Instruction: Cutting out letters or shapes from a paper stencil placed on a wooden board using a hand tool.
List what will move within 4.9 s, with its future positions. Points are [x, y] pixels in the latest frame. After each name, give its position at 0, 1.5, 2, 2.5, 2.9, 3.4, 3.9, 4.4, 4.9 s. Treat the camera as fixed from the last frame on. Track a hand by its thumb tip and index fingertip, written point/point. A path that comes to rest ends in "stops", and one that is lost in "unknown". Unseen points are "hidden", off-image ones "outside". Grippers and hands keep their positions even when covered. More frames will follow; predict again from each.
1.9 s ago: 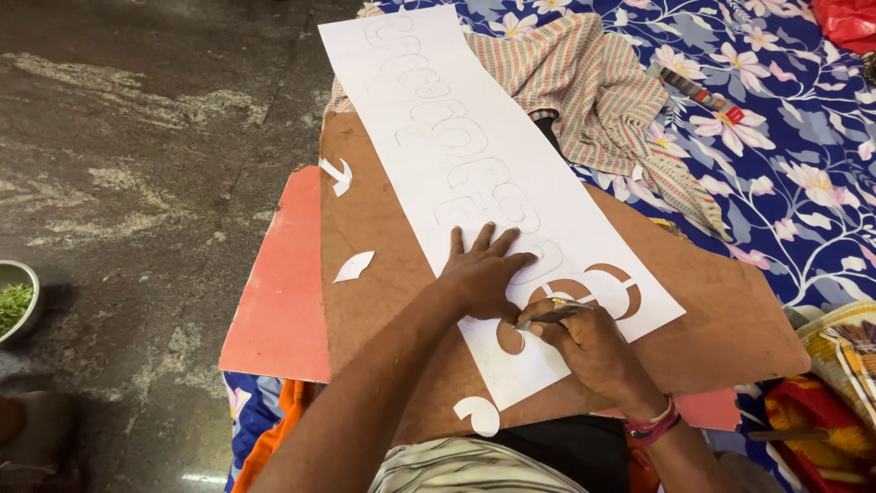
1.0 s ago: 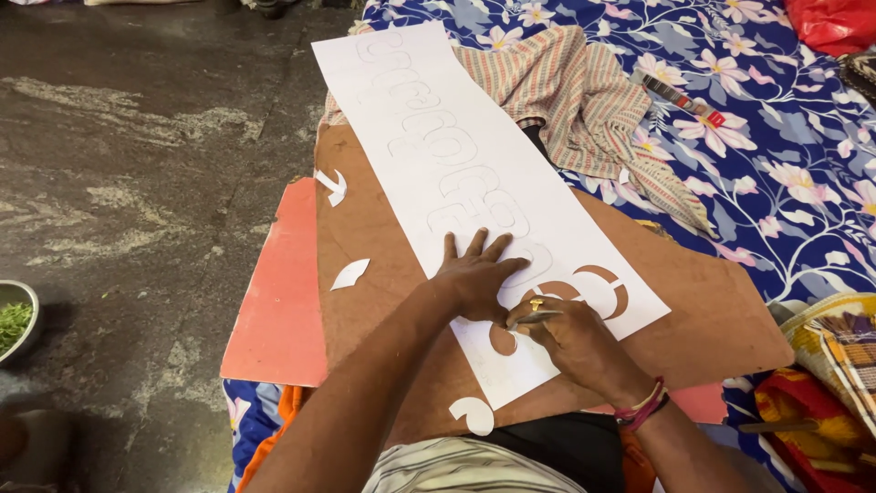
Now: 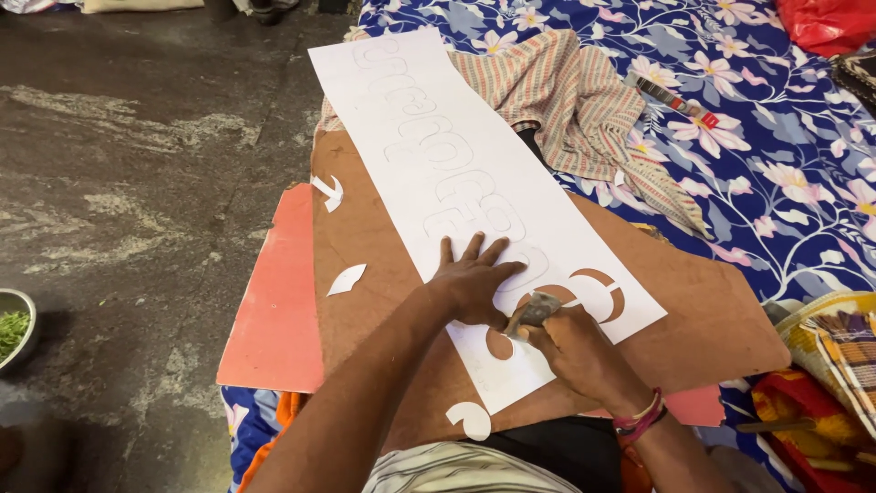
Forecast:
flat metal cutting blade: [531, 314] [541, 319] [538, 320] [535, 329] [528, 320] [532, 319] [528, 315] [530, 311] [593, 329]
right hand: [523, 328]/[519, 322] [521, 331]/[511, 324] [520, 331]/[510, 323] [518, 335]/[507, 326] [518, 331]/[506, 325] [523, 333]/[509, 324] [520, 331]/[508, 324] [523, 330]/[519, 325] [562, 350]/[563, 353]

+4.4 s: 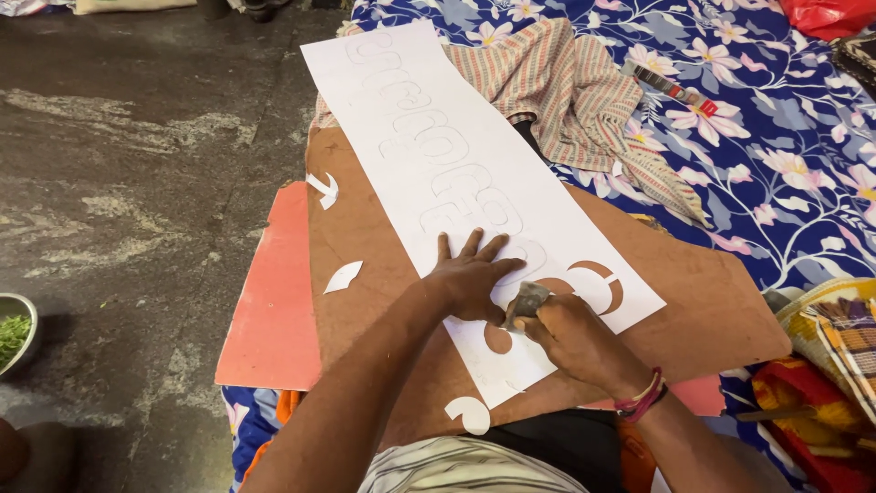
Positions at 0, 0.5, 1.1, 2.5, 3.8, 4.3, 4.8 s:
flat metal cutting blade: [526, 304] [590, 321] [551, 318] [708, 273] [646, 327] [634, 338] [733, 282]
left hand: [497, 332]/[524, 263] [502, 328]/[524, 262] [499, 330]/[520, 266] [425, 330]/[410, 296] [408, 325]/[436, 313] [400, 328]/[446, 316] [492, 396]/[505, 344]
right hand: [519, 324]/[514, 319] [558, 343]/[560, 346] [529, 326]/[521, 320] [665, 279]/[658, 276] [621, 333]/[611, 319] [611, 343]/[600, 332] [707, 286]/[687, 279]

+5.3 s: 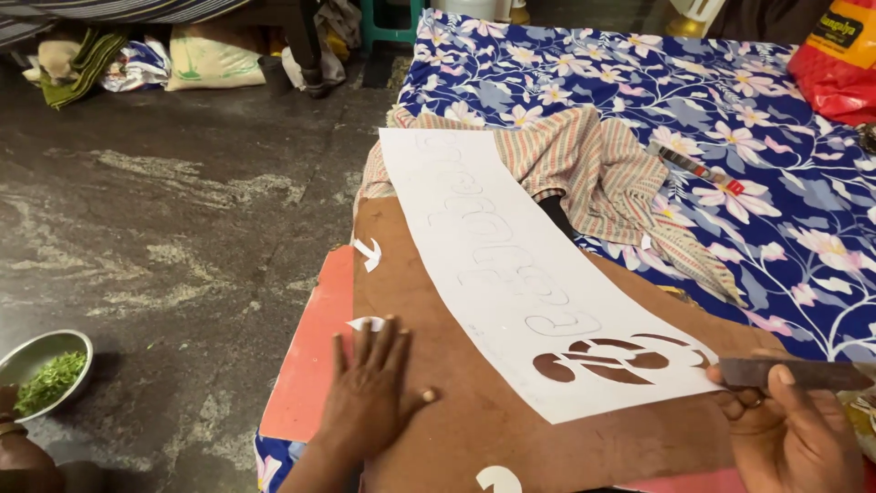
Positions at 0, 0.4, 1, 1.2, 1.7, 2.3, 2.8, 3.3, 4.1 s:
long white paper stencil sheet: [506, 271] [500, 268] [514, 264] [499, 260] [501, 260] [489, 283] stops
flat metal cutting blade: [794, 374] [784, 362] [800, 360] [784, 343] [787, 354] [620, 442] [637, 441] stops
C-shaped white paper scrap: [500, 479] [517, 474] [589, 464] stops
left hand: [446, 402]/[416, 329] [522, 482]/[529, 413] [507, 456]/[484, 378] [498, 459]/[486, 387] [512, 454]/[506, 390] [386, 462]/[368, 408] [432, 492]/[407, 416] [446, 483]/[429, 412] [449, 480]/[428, 412]
right hand: [781, 373]/[758, 367] [776, 362]/[750, 356] [795, 361]/[769, 345] [774, 343]/[751, 335] [782, 351]/[754, 340] [621, 438]/[598, 430] [610, 448]/[611, 438] stops

